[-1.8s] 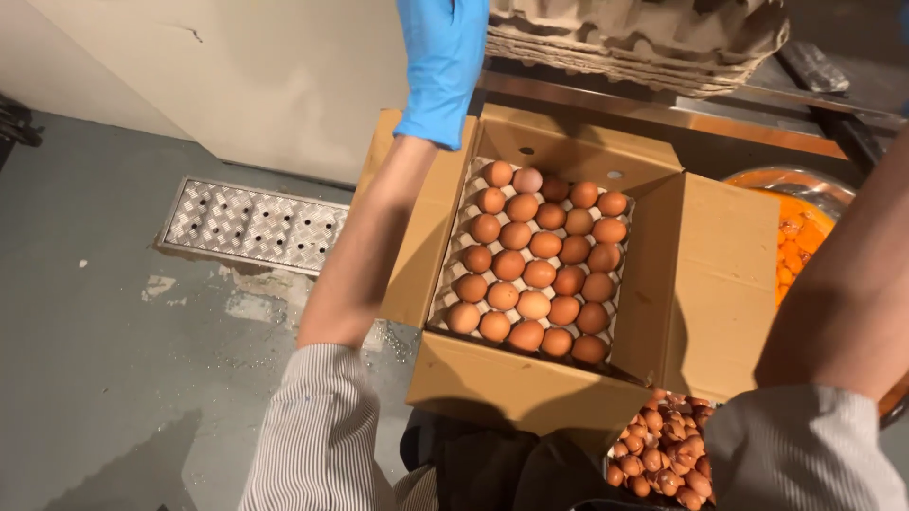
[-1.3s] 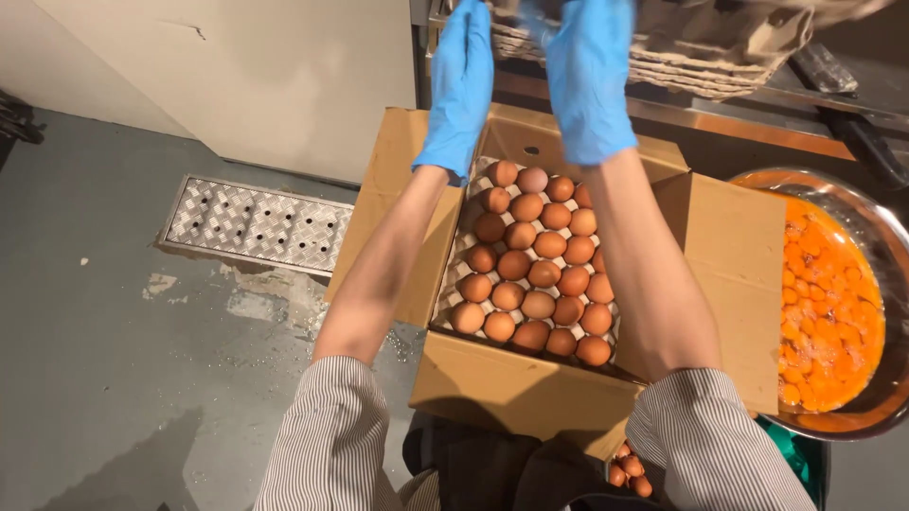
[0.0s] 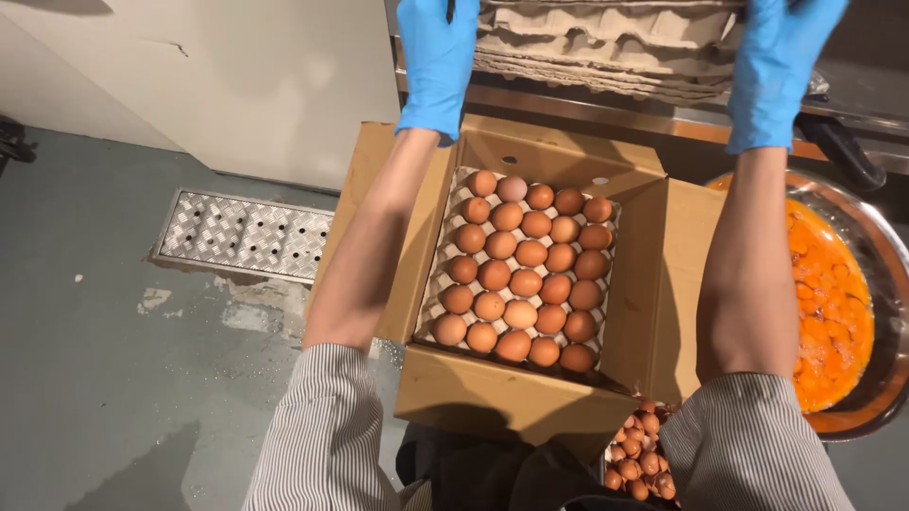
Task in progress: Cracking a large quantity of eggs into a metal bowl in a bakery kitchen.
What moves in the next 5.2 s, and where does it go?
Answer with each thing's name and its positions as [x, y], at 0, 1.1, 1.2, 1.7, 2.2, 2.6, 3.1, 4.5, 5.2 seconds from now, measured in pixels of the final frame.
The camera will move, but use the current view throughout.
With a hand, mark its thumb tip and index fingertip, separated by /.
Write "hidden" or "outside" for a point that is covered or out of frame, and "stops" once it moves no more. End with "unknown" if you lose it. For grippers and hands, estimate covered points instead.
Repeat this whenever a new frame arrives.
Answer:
empty pulp egg tray: [608, 23] hidden hidden [631, 47] [631, 47] [631, 47] [631, 47] hidden hidden
cardboard box: [540, 273] [557, 260] [557, 261] [562, 246] [577, 229] stops
brown egg: [595, 237] [595, 237] [595, 237] [584, 221] [756, 346] [788, 399] [752, 383] hidden hidden
brown egg: [591, 264] [591, 264] [591, 264] [591, 264] [591, 264] [591, 264] [598, 248] [857, 371] [826, 341]
brown egg: [585, 295] [585, 295] [585, 295] [585, 295] [585, 295] [585, 295] [585, 295] [585, 295] [587, 275]
left hand: outside/[460, 1] [603, 292]/[618, 274] [604, 263]/[617, 252] [651, 235]/[649, 230] [847, 371]/[885, 297] [727, 225]/[745, 204] [590, 243]/[614, 241] [860, 397]/outside [640, 280]/[676, 252]

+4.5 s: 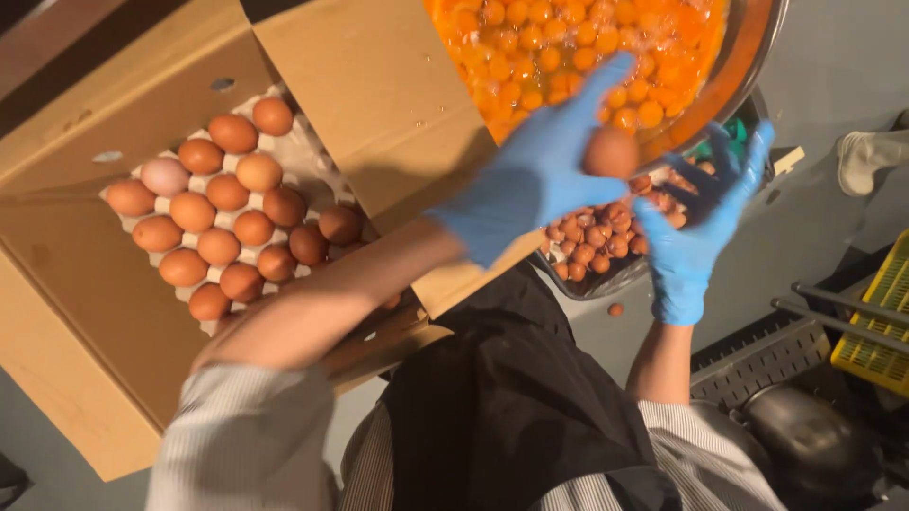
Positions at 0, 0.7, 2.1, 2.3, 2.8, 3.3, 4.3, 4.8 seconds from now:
brown egg: [612, 153] [630, 85] hidden hidden hidden hidden hidden hidden
brown egg: [341, 224] [325, 229] [636, 103] [650, 65] hidden hidden hidden hidden
brown egg: [354, 270] [354, 270] [354, 270] [366, 263] [409, 185] [614, 163] hidden hidden
brown egg: [376, 302] [376, 302] [376, 302] [376, 302] [376, 302] [376, 302] [516, 181] [638, 153]
left hand: [619, 192]/[625, 61] [315, 243]/[320, 183] [337, 270]/[338, 237] [354, 279]/[364, 260] [432, 226]/[430, 145] [432, 203]/[397, 123] [530, 224]/[515, 107] [336, 130]/[305, 101]
right hand: [649, 195]/[749, 153] [607, 75]/[639, 60] [608, 101]/[642, 88] [620, 62]/[650, 41] [700, 179]/[752, 137] [607, 164]/[639, 134] [629, 187]/[740, 140] [616, 149]/[652, 132]

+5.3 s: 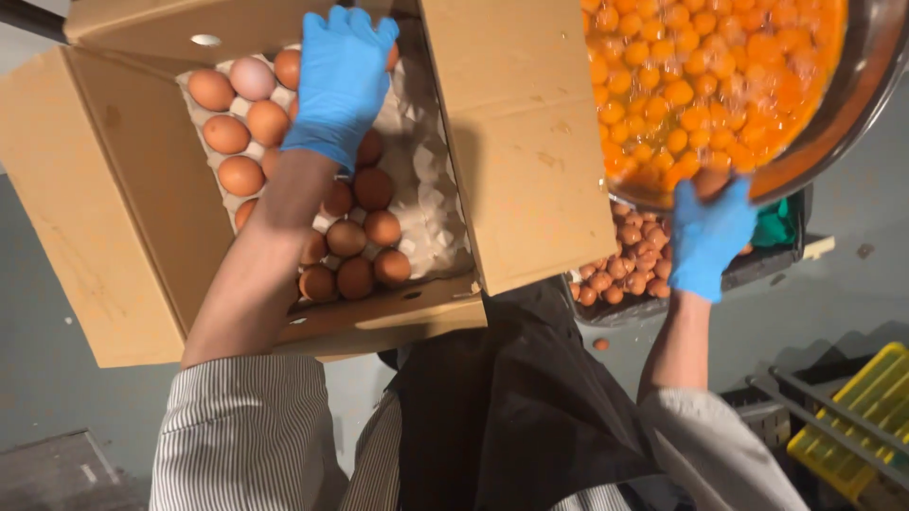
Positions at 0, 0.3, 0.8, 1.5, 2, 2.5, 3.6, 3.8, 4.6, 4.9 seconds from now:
brown egg: [712, 182] [753, 117] [795, 250] hidden hidden hidden hidden hidden hidden hidden
brown egg: [388, 57] [383, 52] [558, 80] [699, 202] [774, 118] hidden hidden hidden hidden hidden
brown egg: [331, 66] [331, 66] [331, 66] [331, 66] [348, 57] [547, 154] [821, 189] hidden hidden hidden
light brown egg: [350, 116] [350, 116] [350, 116] [350, 116] [350, 116] [350, 116] [358, 94] [507, 108] [750, 144] [801, 123]
brown egg: [368, 146] [368, 146] [368, 146] [368, 146] [368, 146] [368, 146] [368, 146] [368, 146] [368, 146] [377, 166]
left hand: [372, 57]/[381, 32] [378, 74]/[377, 30] [528, 125]/[534, 40] [582, 141]/[578, 48] [363, 75]/[336, 36] [553, 192]/[555, 111] [366, 126]/[361, 89] [495, 150]/[491, 57] [363, 159]/[370, 129] [352, 171]/[360, 148]
right hand: [680, 182]/[723, 170] [721, 103]/[758, 99] [782, 221]/[810, 214] [693, 196]/[726, 184] [748, 106]/[798, 82] [685, 243]/[839, 209] [760, 177]/[847, 156] [727, 244]/[857, 234] [720, 127]/[754, 136] [781, 93]/[806, 74]

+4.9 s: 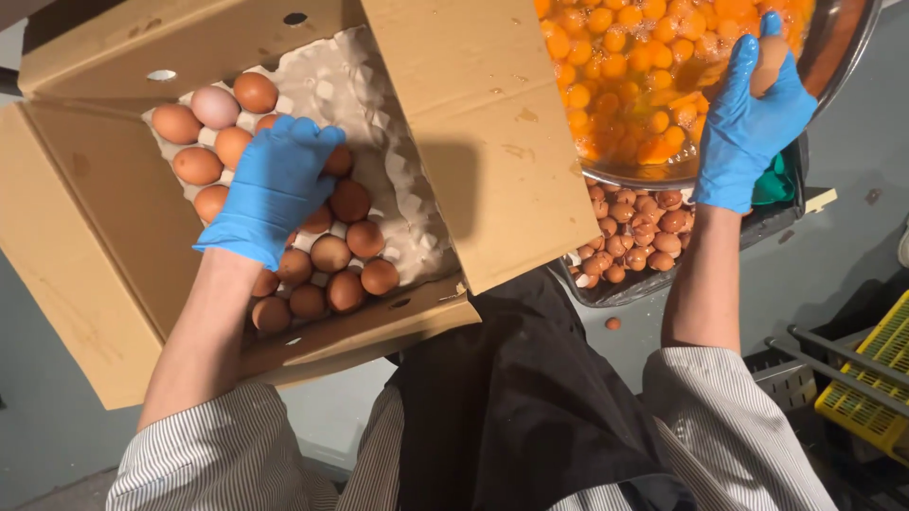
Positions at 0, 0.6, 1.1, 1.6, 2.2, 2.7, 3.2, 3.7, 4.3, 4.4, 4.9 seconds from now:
brown egg: [337, 159] [678, 183] [711, 132] hidden hidden hidden hidden hidden hidden hidden hidden
brown egg: [349, 200] [349, 200] [353, 209] [406, 163] [707, 168] [736, 77] [813, 181] hidden hidden hidden hidden
brown egg: [365, 238] [365, 238] [365, 238] [365, 238] [365, 238] [362, 249] [351, 216] [729, 177] [722, 92] [743, 101] hidden
brown egg: [379, 277] [379, 277] [379, 277] [379, 277] [379, 277] [379, 277] [379, 277] [378, 281] [378, 284] [375, 288] [663, 204]
left hand: [323, 170]/[328, 146] [673, 220]/[704, 123] [361, 208]/[362, 172] [420, 203]/[413, 99] [411, 200]/[409, 145] [361, 247]/[370, 230] [350, 243]/[363, 202] [699, 211]/[724, 76] [360, 288]/[373, 270] [361, 293]/[366, 275] [666, 245]/[665, 158]
right hand: [748, 38]/[773, 15] [626, 188]/[750, 127] [682, 117]/[726, 110] [700, 202]/[844, 170] [675, 160]/[713, 153] [712, 54]/[730, 54] [792, 150]/[811, 125] [683, 168]/[726, 133] [699, 91]/[737, 63] [717, 97]/[757, 62] [627, 196]/[711, 144]

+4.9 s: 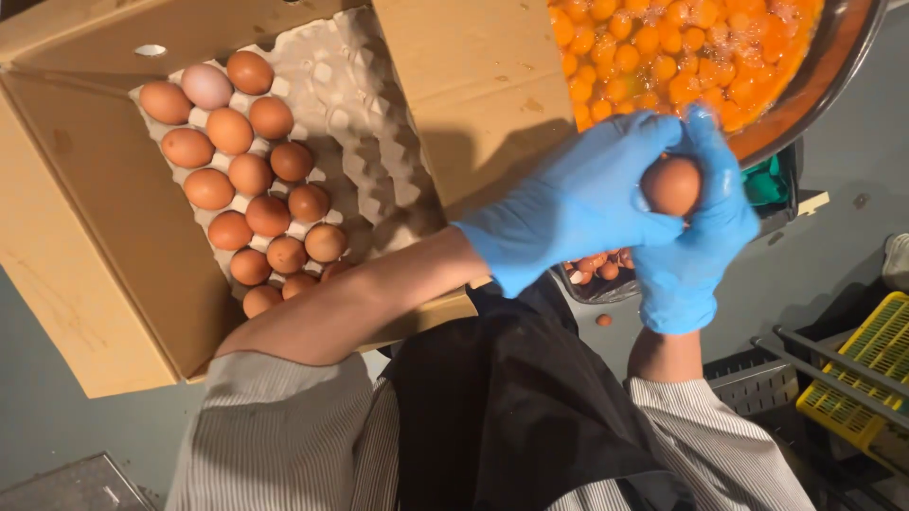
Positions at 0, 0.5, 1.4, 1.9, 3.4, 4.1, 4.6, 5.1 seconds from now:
brown egg: [672, 186] [722, 102] hidden hidden hidden hidden hidden hidden
brown egg: [250, 72] [264, 75] [673, 176] [714, 117] hidden hidden hidden hidden
brown egg: [271, 118] [271, 118] [271, 118] [277, 118] [707, 84] hidden hidden hidden
brown egg: [291, 160] [291, 160] [291, 160] hidden [297, 165] [688, 197] [702, 110] [768, 236]
brown egg: [308, 202] [308, 202] [308, 202] [308, 202] [308, 202] [308, 202] [312, 213] [404, 177]
left hand: [673, 228]/[675, 142] [269, 83]/[250, 58] [666, 209]/[685, 90] [307, 150]/[290, 102] [293, 182]/[294, 158] [677, 234]/[692, 139] [318, 223]/[319, 179] [413, 215]/[404, 158]
right hand: [634, 182]/[721, 130] [690, 101]/[737, 86] [625, 183]/[733, 111] [694, 104]/[726, 103] [684, 77]/[718, 66] [626, 194]/[725, 121] [682, 100]/[717, 100] [750, 218]/[806, 193]

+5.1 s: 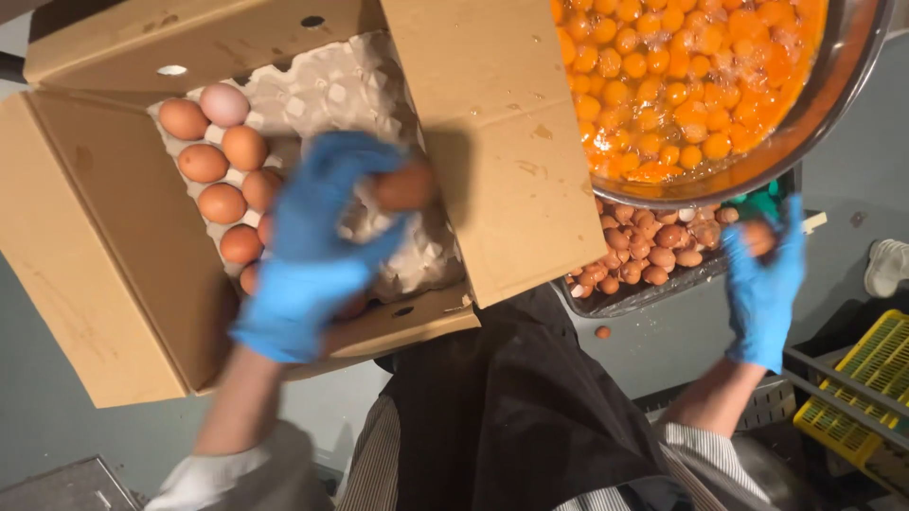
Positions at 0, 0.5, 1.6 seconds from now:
brown egg: [403, 186] [724, 227] hidden
light brown egg: [325, 260] [325, 260] [628, 228]
left hand: [412, 222]/[403, 167] [622, 245]/[627, 145] [606, 268]/[606, 187]
right hand: [738, 220]/[792, 195] [672, 209]/[709, 191] [615, 244]/[722, 169]

